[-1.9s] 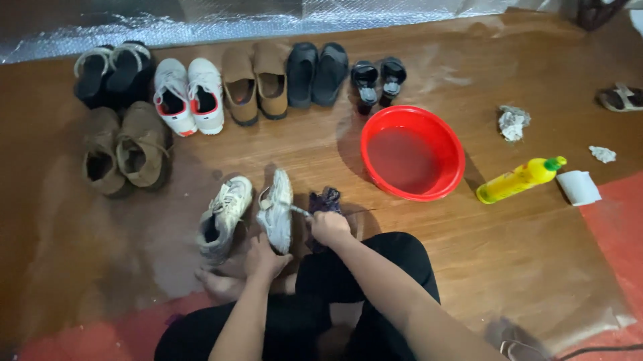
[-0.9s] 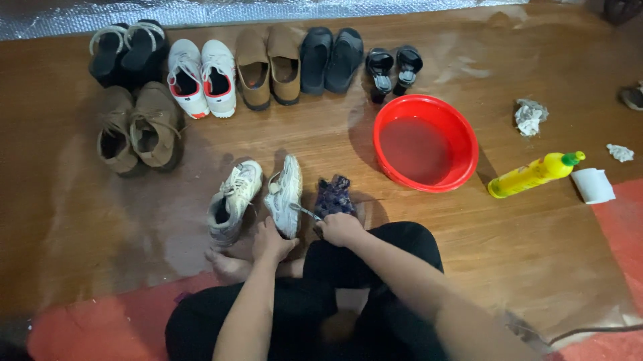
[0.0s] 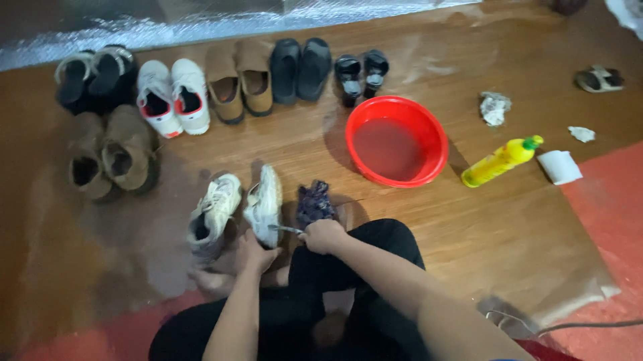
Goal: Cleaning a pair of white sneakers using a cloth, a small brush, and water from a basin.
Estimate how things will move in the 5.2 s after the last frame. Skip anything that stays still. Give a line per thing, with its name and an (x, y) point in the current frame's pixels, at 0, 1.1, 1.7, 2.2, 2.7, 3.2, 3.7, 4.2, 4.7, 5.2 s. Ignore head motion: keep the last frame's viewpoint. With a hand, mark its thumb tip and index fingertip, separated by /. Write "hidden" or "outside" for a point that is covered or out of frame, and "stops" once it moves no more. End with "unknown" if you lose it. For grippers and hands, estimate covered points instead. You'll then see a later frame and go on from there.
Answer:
white lace-up sneaker: (264, 206) (266, 207) (266, 203) (262, 201) (269, 213) (261, 224) (255, 221) (257, 224) (258, 223) (265, 220)
small toothbrush: (288, 230) (279, 226) (280, 231) (290, 234) (395, 158) (380, 153) (392, 158) (377, 171) (364, 170) (275, 218)
left hand: (279, 249)/(253, 234) (278, 254)/(252, 236) (282, 249)/(257, 235) (281, 239)/(253, 225) (232, 219)/(251, 210) (236, 223)/(248, 213) (230, 228)/(244, 217) (224, 214)/(236, 220) (222, 221)/(224, 238) (266, 225)/(252, 232)
right hand: (304, 235)/(313, 240) (296, 235)/(301, 237) (289, 238)/(298, 239) (297, 238)/(306, 245) (412, 167)/(409, 168) (393, 166)/(391, 174) (391, 181)/(393, 186) (383, 188)/(382, 192) (376, 186)/(375, 181) (291, 238)/(282, 221)

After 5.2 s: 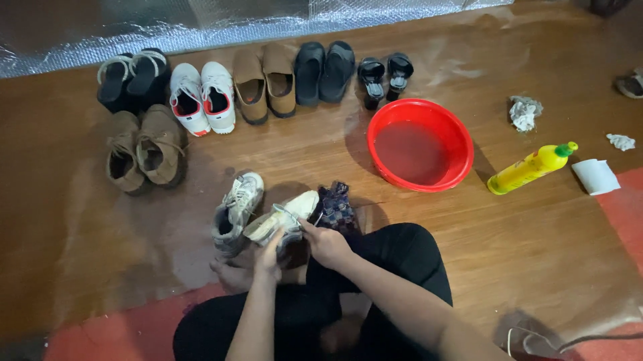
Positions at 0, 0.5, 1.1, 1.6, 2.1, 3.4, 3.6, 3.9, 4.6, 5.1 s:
white lace-up sneaker: (282, 219) (284, 220) (281, 219) (284, 219) (288, 222) (274, 231) (263, 235) (268, 234) (266, 235) (277, 231)
small toothbrush: (292, 217) (324, 206) (308, 220) (411, 158) (430, 197) (430, 210) stops
dark purple patterned cloth: (337, 207) (337, 207) (337, 207) (337, 207) (337, 207) (322, 213) (279, 204) (279, 205) (284, 207) (294, 194)
left hand: (284, 223)/(269, 230) (287, 223)/(259, 231) (284, 226)/(264, 237) (283, 230)/(266, 226) (287, 233)/(275, 223) (288, 228)/(245, 224) (287, 241)/(247, 229) (284, 246)/(248, 231) (279, 246)/(247, 235) (289, 250)/(254, 232)
right hand: (307, 236)/(299, 220) (331, 221)/(322, 207) (312, 229)/(306, 219) (415, 181)/(417, 176) (429, 213)/(431, 210) (323, 213)/(326, 206) (275, 235)/(280, 214) (281, 212)/(285, 209) (286, 229)/(287, 225) (305, 193)/(311, 202)

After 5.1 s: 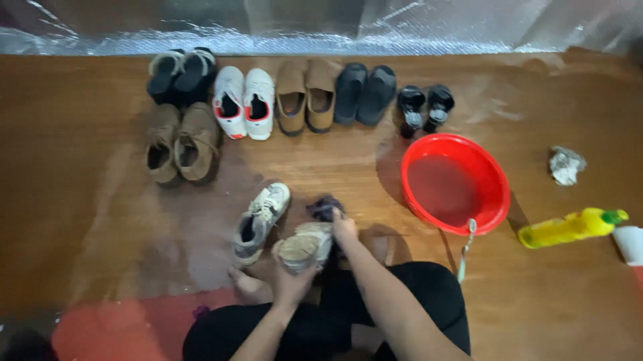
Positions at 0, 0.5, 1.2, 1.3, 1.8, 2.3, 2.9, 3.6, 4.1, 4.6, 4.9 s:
white lace-up sneaker: (306, 246) (303, 247) (312, 244) (310, 245) (302, 244) (307, 244) (304, 243) (295, 244) (327, 233) (306, 233) (316, 237)
dark purple patterned cloth: (325, 209) (323, 223) (331, 215) (330, 214) (314, 217) (328, 210) (314, 211) (321, 229) (293, 231) (359, 225) (356, 231)
left hand: (317, 268)/(284, 243) (318, 263)/(286, 240) (322, 263)/(287, 237) (321, 260)/(286, 238) (317, 258)/(285, 238) (318, 263)/(283, 240) (317, 263)/(281, 238) (303, 261)/(275, 237) (312, 262)/(301, 244) (309, 257)/(289, 224) (316, 269)/(296, 229)
right hand: (336, 210)/(339, 219) (322, 251)/(321, 236) (346, 216)/(341, 220) (340, 220)/(339, 212) (323, 228)/(319, 216) (339, 219)/(335, 220) (328, 215)/(333, 206) (327, 252)/(320, 237) (287, 253)/(288, 243) (384, 205)/(374, 204) (365, 220)/(364, 219)

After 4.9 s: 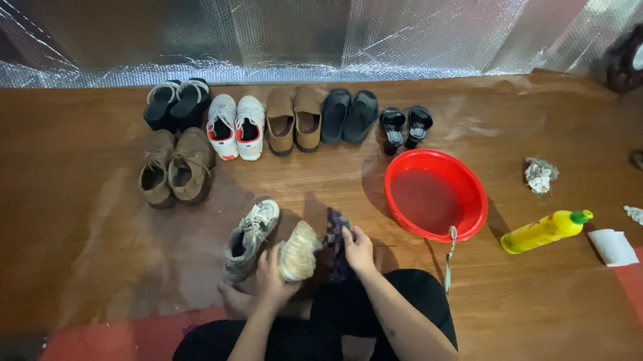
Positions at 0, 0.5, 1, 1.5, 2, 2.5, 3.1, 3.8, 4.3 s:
white lace-up sneaker: (299, 252) (300, 249) (291, 251) (294, 248) (296, 254) (297, 258) (293, 261) (297, 241) (290, 242)
dark purple patterned cloth: (337, 243) (330, 242) (328, 242) (322, 258) (320, 234) (288, 236) (296, 228) (297, 289) (311, 234)
left hand: (301, 283)/(279, 244) (296, 252)/(285, 246) (255, 235)/(286, 243) (306, 271)/(280, 249) (284, 253)/(273, 254) (287, 257)/(286, 253) (283, 256)/(282, 258) (285, 251)/(279, 250) (289, 250)/(285, 239)
right hand: (345, 232)/(344, 231) (334, 237)/(341, 246) (333, 236)/(339, 245) (324, 277)/(331, 253) (317, 250)/(324, 244) (296, 248)/(297, 242) (293, 233)/(298, 227) (303, 301)/(303, 294) (312, 206)/(315, 207)

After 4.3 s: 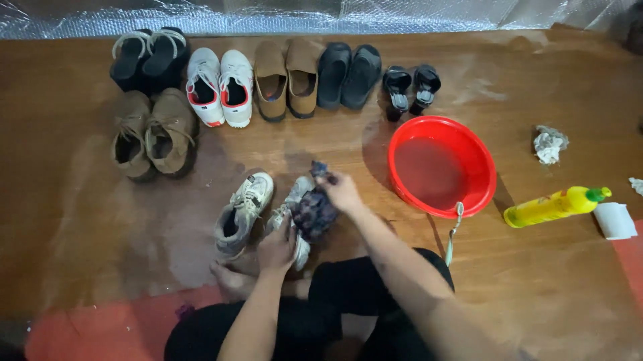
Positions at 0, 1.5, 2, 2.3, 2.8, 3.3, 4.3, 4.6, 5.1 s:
white lace-up sneaker: (292, 218) (286, 212) (292, 208) (293, 207) (290, 212) (294, 196) (302, 228) (297, 220) (304, 201)
dark purple patterned cloth: (314, 208) (302, 199) (304, 239) (306, 240) (305, 191) (300, 220) (307, 187) (309, 200) (301, 212)
left hand: (292, 226)/(287, 213) (287, 224)/(285, 214) (287, 224)/(285, 217) (287, 224)/(286, 215) (289, 223)/(287, 213) (285, 230)/(287, 224) (318, 249)/(297, 220) (317, 249)/(292, 216) (309, 241)/(296, 223)
right hand: (316, 178)/(319, 179) (297, 195)/(304, 187) (313, 253)/(309, 246) (310, 256)/(311, 249) (294, 199)/(302, 183) (310, 251)/(297, 232) (298, 204)/(298, 192) (305, 173)/(308, 178) (309, 234)/(301, 220)

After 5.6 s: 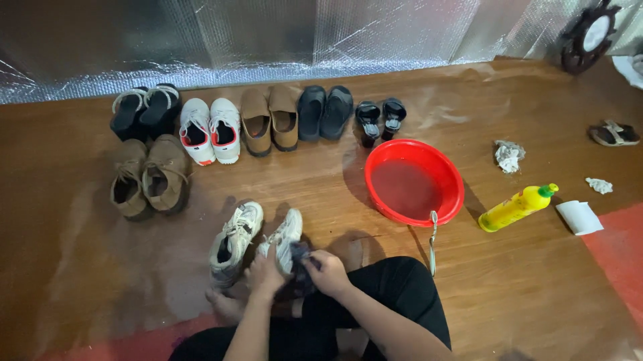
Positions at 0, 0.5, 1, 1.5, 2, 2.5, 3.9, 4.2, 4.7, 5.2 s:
white lace-up sneaker: (284, 241) (293, 241) (288, 242) (294, 240) (290, 241) (285, 244) (284, 253) (277, 255) stops
dark purple patterned cloth: (301, 263) (323, 243) (309, 251) (315, 249) (331, 243) (364, 213) (304, 257) (306, 238) (306, 246) (307, 248)
left hand: (291, 275)/(274, 241) (298, 266)/(282, 240) (292, 270)/(287, 240) (295, 265)/(282, 254) (279, 260)/(283, 258) (291, 268)/(285, 250) (284, 271)/(285, 269) stops
right hand: (306, 264)/(305, 260) (337, 207)/(339, 210) (308, 229)/(319, 234) (322, 233)/(320, 238) (356, 222)/(350, 222) (388, 208)/(391, 203) (307, 277)/(312, 278) (302, 236)/(314, 212) (310, 255)/(317, 230) (316, 234)/(323, 217)

